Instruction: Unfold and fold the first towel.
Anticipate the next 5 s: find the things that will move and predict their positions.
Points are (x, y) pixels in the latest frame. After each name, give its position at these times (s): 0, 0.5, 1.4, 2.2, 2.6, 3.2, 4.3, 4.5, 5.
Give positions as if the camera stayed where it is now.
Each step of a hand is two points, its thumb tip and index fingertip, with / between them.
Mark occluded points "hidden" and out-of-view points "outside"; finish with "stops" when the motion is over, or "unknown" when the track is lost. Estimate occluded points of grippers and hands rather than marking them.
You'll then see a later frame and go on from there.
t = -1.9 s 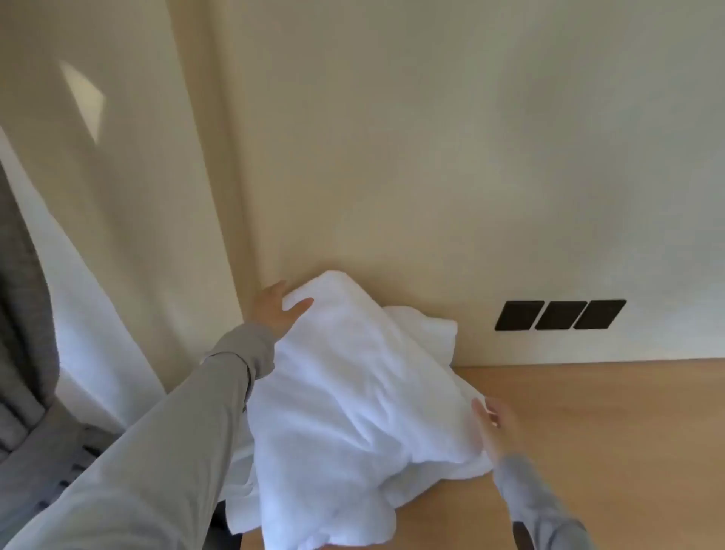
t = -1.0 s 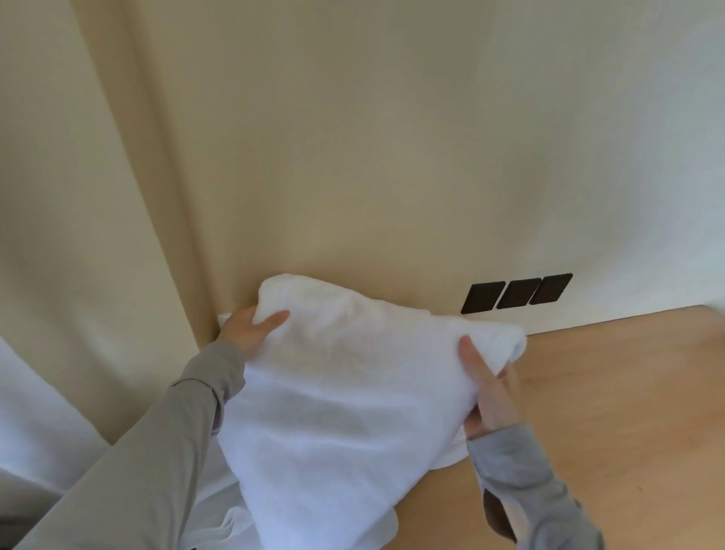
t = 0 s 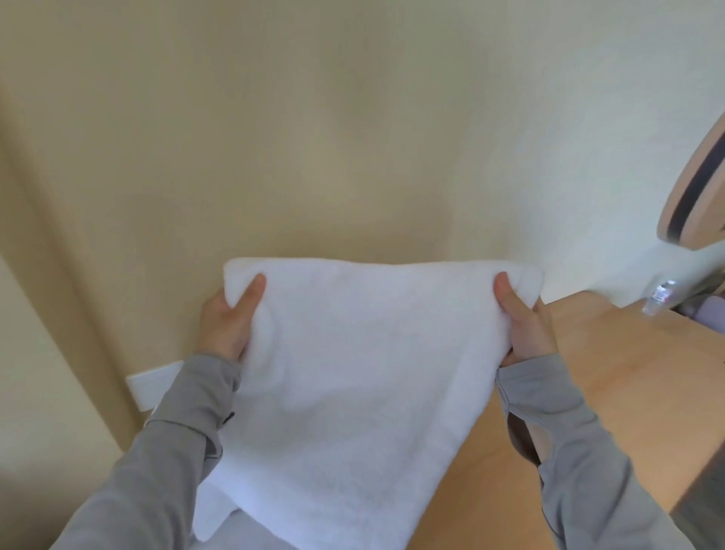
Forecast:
white towel: (351, 391) (514, 356) (621, 375) (564, 423) (573, 418) (582, 395) (568, 363) (568, 360) (563, 356)
left hand: (262, 276)/(263, 286) (436, 205)/(426, 237) (559, 283)/(546, 286) (506, 425)/(467, 436) (496, 424)/(458, 439) (489, 418)/(462, 426) (480, 395)/(482, 388) (493, 398)/(494, 393) (459, 384)/(454, 378)
right hand: (493, 273)/(486, 274) (680, 264)/(670, 265) (719, 321)/outside unknown

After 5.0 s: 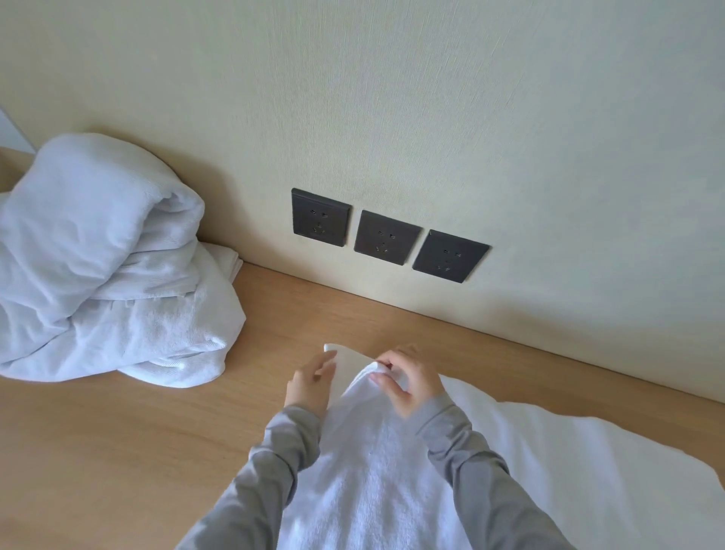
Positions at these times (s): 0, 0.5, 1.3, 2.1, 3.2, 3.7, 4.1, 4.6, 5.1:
white towel: (515, 476) (523, 473) (485, 512) (637, 432) hidden hidden hidden (517, 525) (354, 495)
left hand: (333, 364)/(341, 353) (351, 381)/(358, 366) (385, 420)/(389, 395) (448, 246)/(433, 249) unknown
right hand: (372, 369)/(377, 374) (369, 367)/(369, 365) (446, 339)/(458, 337) outside unknown

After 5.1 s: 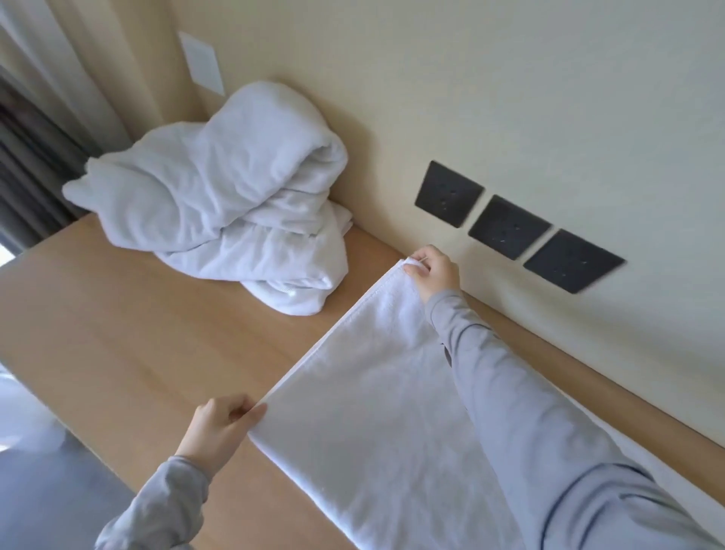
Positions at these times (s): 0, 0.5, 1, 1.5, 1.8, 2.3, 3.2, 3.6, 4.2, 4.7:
white towel: (419, 454) (407, 434) (445, 394) (461, 402) (473, 426) (496, 478) (489, 470) (486, 485) (492, 482) (509, 487)
left hand: (262, 408)/(255, 427) (244, 417)/(245, 413) (334, 419)/(315, 389) (336, 421)/(318, 382) (335, 419)/(316, 380) (392, 426)/(378, 388) (402, 458)/(387, 408) (404, 460)/(389, 408) outside/(533, 508) outside/(533, 502)
right hand: (407, 266)/(410, 265) (374, 281)/(382, 277) (335, 400)/(316, 368) (360, 335)/(366, 302) (399, 420)/(393, 381) (423, 419)/(432, 387) (432, 493)/(445, 449) (572, 501)/(578, 461) outside/(549, 518) outside

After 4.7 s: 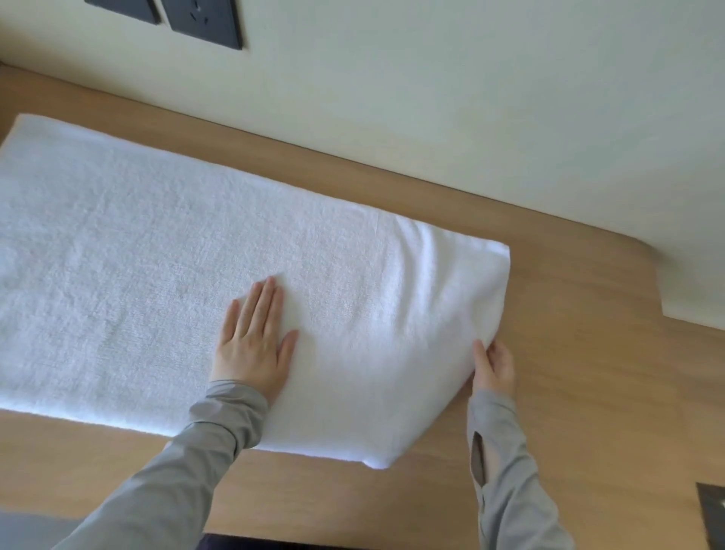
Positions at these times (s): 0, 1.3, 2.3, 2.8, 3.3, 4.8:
white towel: (238, 284) (248, 294) (226, 294) (243, 290) (272, 293) (277, 329)
left hand: (290, 328)/(274, 290) (292, 329)/(274, 287) (291, 327)/(273, 288) (289, 327)/(273, 288) (294, 324)/(273, 287) (393, 441)/(351, 477)
right hand: (477, 343)/(488, 336) (497, 442)/(503, 460) (436, 347)/(471, 336) (434, 271)/(439, 245) (346, 326)/(351, 289) (480, 249)/(481, 231)

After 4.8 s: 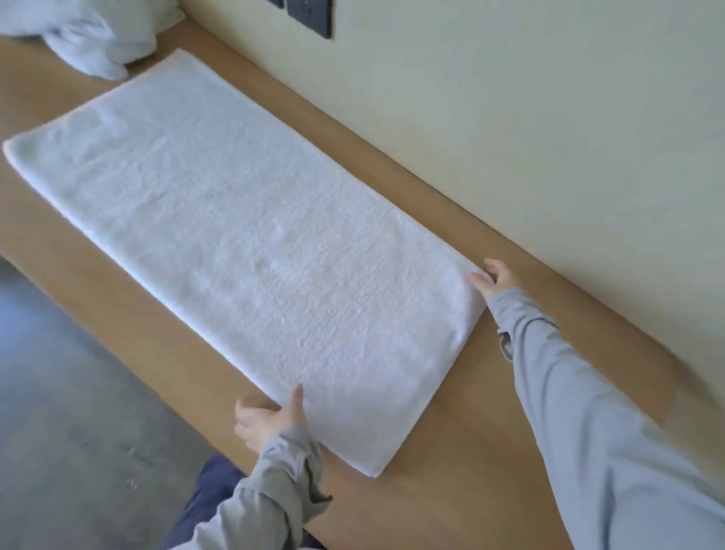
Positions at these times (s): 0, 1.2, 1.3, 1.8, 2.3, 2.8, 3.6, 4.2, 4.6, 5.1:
white towel: (255, 249) (216, 223) (212, 221) (109, 168) (102, 138) (155, 145) (143, 138) (142, 133) (145, 138) (139, 128)
left hand: (299, 386)/(253, 400) (274, 374)/(248, 365) (228, 338)/(211, 363) outside/(12, 245) outside (16, 142)/(10, 156) (45, 121)/(33, 123) (41, 128)/(25, 127) (23, 132)/(11, 133) (91, 130)/(92, 116)
right hand: (468, 273)/(482, 262) (428, 170)/(423, 145) (415, 170)/(411, 146) outside outside (188, 55)/(198, 56) (161, 57)/(170, 56) (157, 50)/(182, 49) (174, 48)/(193, 44) (91, 96)/(101, 87)

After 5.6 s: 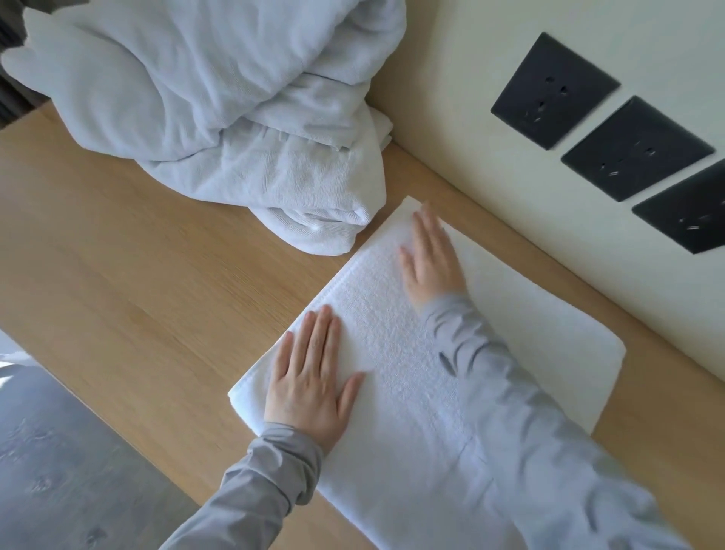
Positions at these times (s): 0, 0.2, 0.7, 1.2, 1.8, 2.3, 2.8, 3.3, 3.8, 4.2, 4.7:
white towel: (425, 380) (427, 381) (425, 394) (424, 388) (429, 401) (424, 401) (510, 479) (500, 475) (492, 477) (493, 484) (607, 466)
left hand: (357, 369)/(328, 321) (357, 369)/(328, 323) (358, 371)/(329, 318) (438, 478)/(390, 420) (411, 457)/(359, 408) (337, 455)/(329, 472) (419, 356)/(396, 349) (456, 516)/(442, 437) outside/(403, 460) (302, 541)/(386, 478) (515, 376)/(496, 325)
right hand: (402, 245)/(413, 214) (382, 372)/(372, 328) (458, 358)/(477, 315) (453, 470)/(452, 411) (556, 311)/(561, 288) (489, 278)/(517, 263) (660, 512)/(642, 521) (472, 525)/(488, 481) outside outside outside

